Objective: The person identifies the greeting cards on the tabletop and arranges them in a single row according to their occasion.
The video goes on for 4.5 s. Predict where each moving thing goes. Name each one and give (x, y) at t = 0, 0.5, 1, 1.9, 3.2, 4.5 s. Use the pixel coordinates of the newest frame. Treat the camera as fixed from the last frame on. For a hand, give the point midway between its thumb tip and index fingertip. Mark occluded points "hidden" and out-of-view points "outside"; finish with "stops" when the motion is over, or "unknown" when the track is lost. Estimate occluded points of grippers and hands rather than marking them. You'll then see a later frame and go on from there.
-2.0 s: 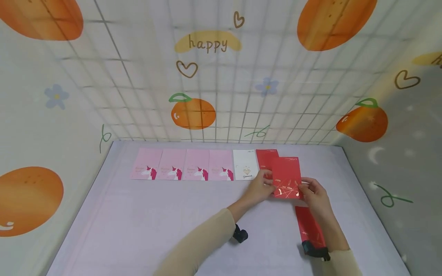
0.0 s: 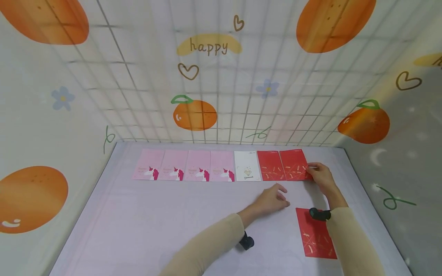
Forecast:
left hand: (286, 198) (290, 206) (292, 208) (295, 210) (298, 212) (299, 210)
right hand: (306, 166) (308, 168) (310, 179) (319, 209) (318, 215) (318, 211)

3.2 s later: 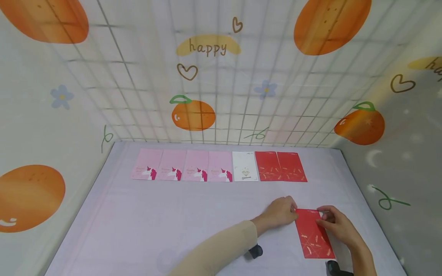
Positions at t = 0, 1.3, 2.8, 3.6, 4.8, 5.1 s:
red greeting card with gold pattern: (314, 233) (311, 232) (260, 220) (240, 219) (230, 202) (230, 202)
left hand: (295, 213) (296, 210) (248, 197) (226, 197) (216, 182) (216, 182)
right hand: (315, 215) (315, 211) (270, 198) (249, 195) (241, 207) (241, 207)

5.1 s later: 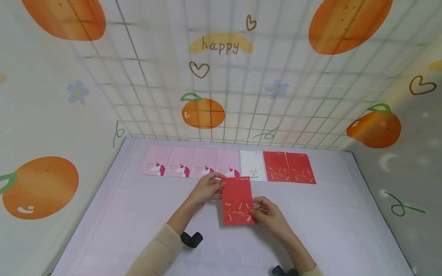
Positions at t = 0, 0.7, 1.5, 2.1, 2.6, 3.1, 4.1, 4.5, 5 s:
red greeting card with gold pattern: (238, 201) (241, 195) (239, 192) (239, 191) (253, 189) (280, 190) (300, 189) (317, 178) (328, 167)
left hand: (224, 180) (225, 193) (226, 197) (226, 195) (240, 193) (267, 192) (287, 192) stops
right hand: (248, 206) (251, 202) (249, 202) (250, 202) (263, 201) (289, 200) (312, 198) (328, 188) (340, 175)

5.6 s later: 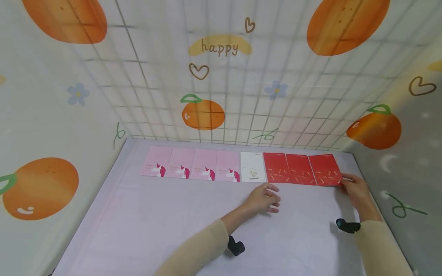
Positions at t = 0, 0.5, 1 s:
left hand: (278, 195) (274, 197) (259, 197)

